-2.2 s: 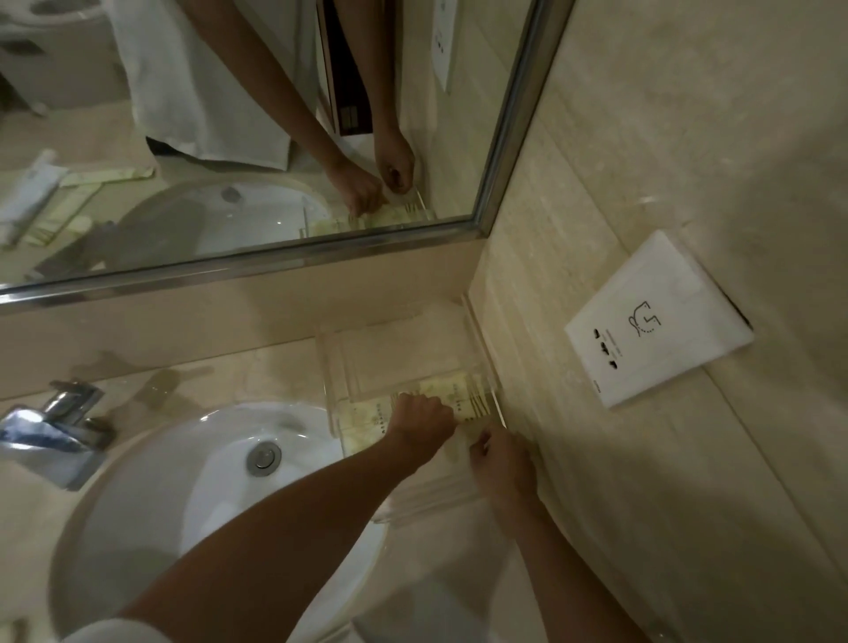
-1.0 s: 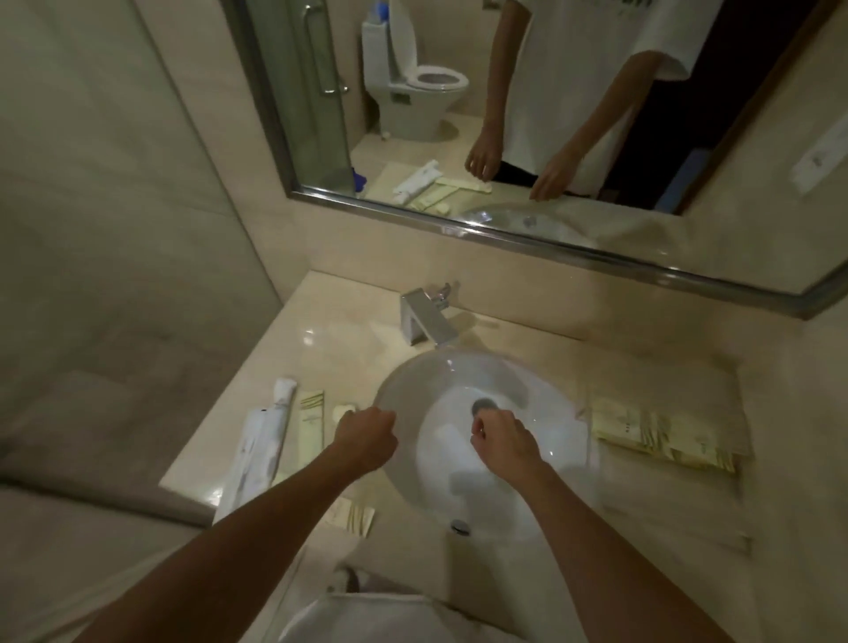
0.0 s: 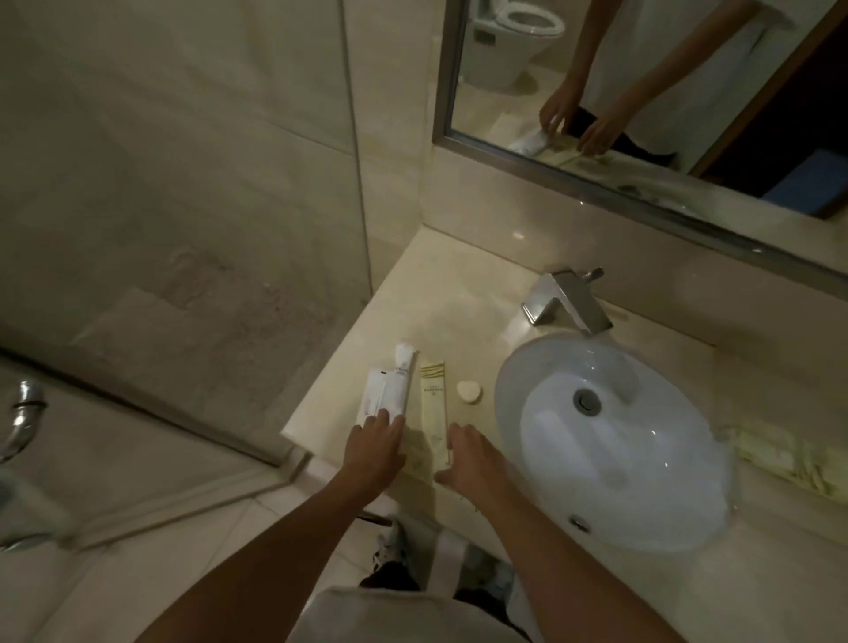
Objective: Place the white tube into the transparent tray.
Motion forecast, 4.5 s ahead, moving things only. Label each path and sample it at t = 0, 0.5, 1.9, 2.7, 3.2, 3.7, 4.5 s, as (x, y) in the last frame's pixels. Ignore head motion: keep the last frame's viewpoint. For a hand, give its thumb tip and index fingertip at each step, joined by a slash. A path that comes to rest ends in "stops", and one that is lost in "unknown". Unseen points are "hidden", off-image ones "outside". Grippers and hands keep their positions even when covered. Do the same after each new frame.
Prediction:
long yellow packet: (427, 468) (445, 465) (582, 464) (785, 517) (789, 500) (783, 496) (797, 496)
long yellow packet: (435, 412) (432, 408) (462, 382) (680, 444) (717, 437) (726, 442) (815, 495)
left hand: (405, 451)/(401, 420) (412, 420)/(410, 409) (447, 385)/(466, 387) (640, 433)/(664, 436) (696, 423)/(714, 423) (696, 428)/(714, 433) (777, 471)/(809, 484)
right hand: (432, 471)/(447, 439) (459, 473)/(460, 464) (587, 447)/(601, 461) (812, 523)/(816, 526) (800, 513)/(802, 512) (786, 504)/(788, 499) outside

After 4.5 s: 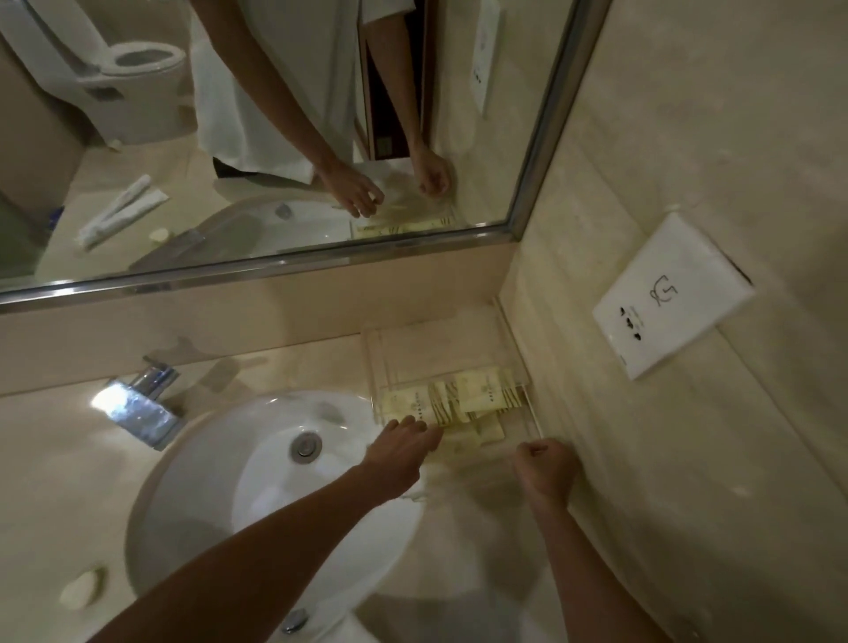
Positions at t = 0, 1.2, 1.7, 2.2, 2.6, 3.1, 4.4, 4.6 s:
long yellow packet: (439, 447) (457, 438) stops
white wrapped tube: outside outside outside outside outside outside outside (14, 626)
left hand: (405, 446)/(434, 438) (431, 450)/(436, 437) (384, 442)/(389, 434) (212, 531)/(217, 527) outside outside outside outside
right hand: (524, 450)/(520, 453) (527, 450)/(525, 453) (475, 446)/(474, 449) (347, 486)/(352, 488) (196, 576)/(203, 575) outside outside (1, 637)/(35, 611)

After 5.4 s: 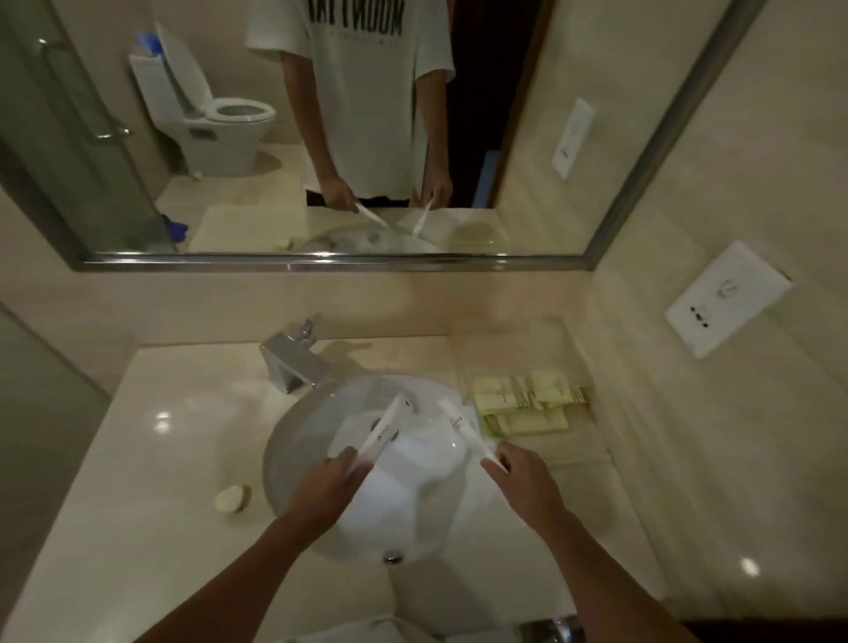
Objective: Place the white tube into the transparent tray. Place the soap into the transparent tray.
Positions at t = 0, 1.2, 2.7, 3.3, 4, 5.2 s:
white wrapped tube: (376, 440) (482, 402) (544, 435) (543, 437) (536, 435) (536, 435)
white wrapped tube: (477, 443) (541, 442) hidden (540, 445) stops
left hand: (370, 461)/(357, 466) (477, 410)/(463, 406) (515, 445)/(536, 425) (520, 433)/(536, 422) (471, 409)/(462, 416) (208, 524)/(205, 487)
right hand: (486, 460)/(504, 474) (558, 428)/(557, 435) (568, 450)/(561, 461) (563, 445)/(562, 446) (538, 415)/(542, 422) (259, 489)/(262, 476)

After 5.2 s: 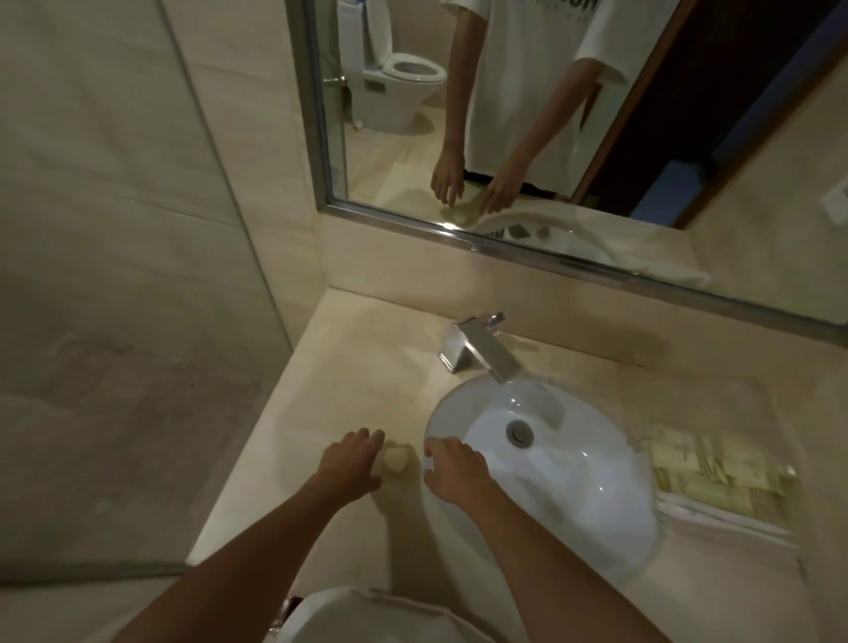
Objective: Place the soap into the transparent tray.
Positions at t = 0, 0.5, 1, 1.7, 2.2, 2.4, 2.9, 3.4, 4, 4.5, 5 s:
small round soap: (396, 457) (387, 459) (469, 459) (725, 515) (777, 510) (771, 509) (768, 508) hidden hidden hidden hidden
left hand: (379, 478)/(378, 442) (349, 462)/(350, 435) (428, 457)/(429, 435) (631, 495)/(632, 484) (669, 489)/(673, 479) (668, 488)/(671, 480) (674, 481)/(677, 473) (662, 498)/(701, 474) (745, 500)/(738, 495) (735, 495)/(731, 477) (704, 507)/(696, 466)
right hand: (430, 464)/(431, 451) (389, 463)/(387, 440) (456, 467)/(475, 442) (719, 523)/(729, 520) (770, 518)/(774, 503) (764, 516)/(770, 502) (775, 513)/(773, 500) (740, 497)/(728, 473) (764, 502)/(762, 480) (783, 504)/(770, 486) (733, 505)/(740, 471)

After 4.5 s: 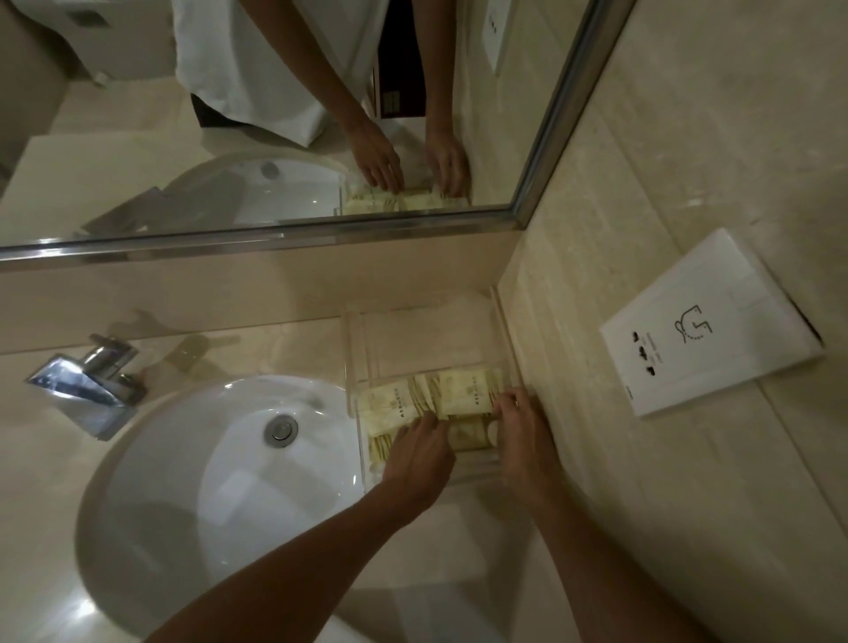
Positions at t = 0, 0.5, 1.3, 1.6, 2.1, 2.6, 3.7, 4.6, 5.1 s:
transparent plastic tray: (444, 432) (444, 432) (444, 432) (444, 432) (444, 432) (444, 432) (443, 434) (440, 427) (442, 405)
left hand: (445, 442)/(448, 418) (416, 469)/(410, 421) (443, 459)/(433, 427) (438, 453)/(433, 423) (424, 456)/(421, 419) (413, 468)/(408, 422) (406, 492)/(410, 449) (407, 504)/(406, 430) (401, 487)/(407, 419)
right hand: (507, 424)/(495, 408) (451, 450)/(459, 407) (487, 416)/(498, 400) (475, 409)/(487, 408) (469, 403)/(482, 404) (445, 449)/(455, 407) (472, 465)/(476, 426) (436, 490)/(447, 420) (441, 470)/(455, 403)

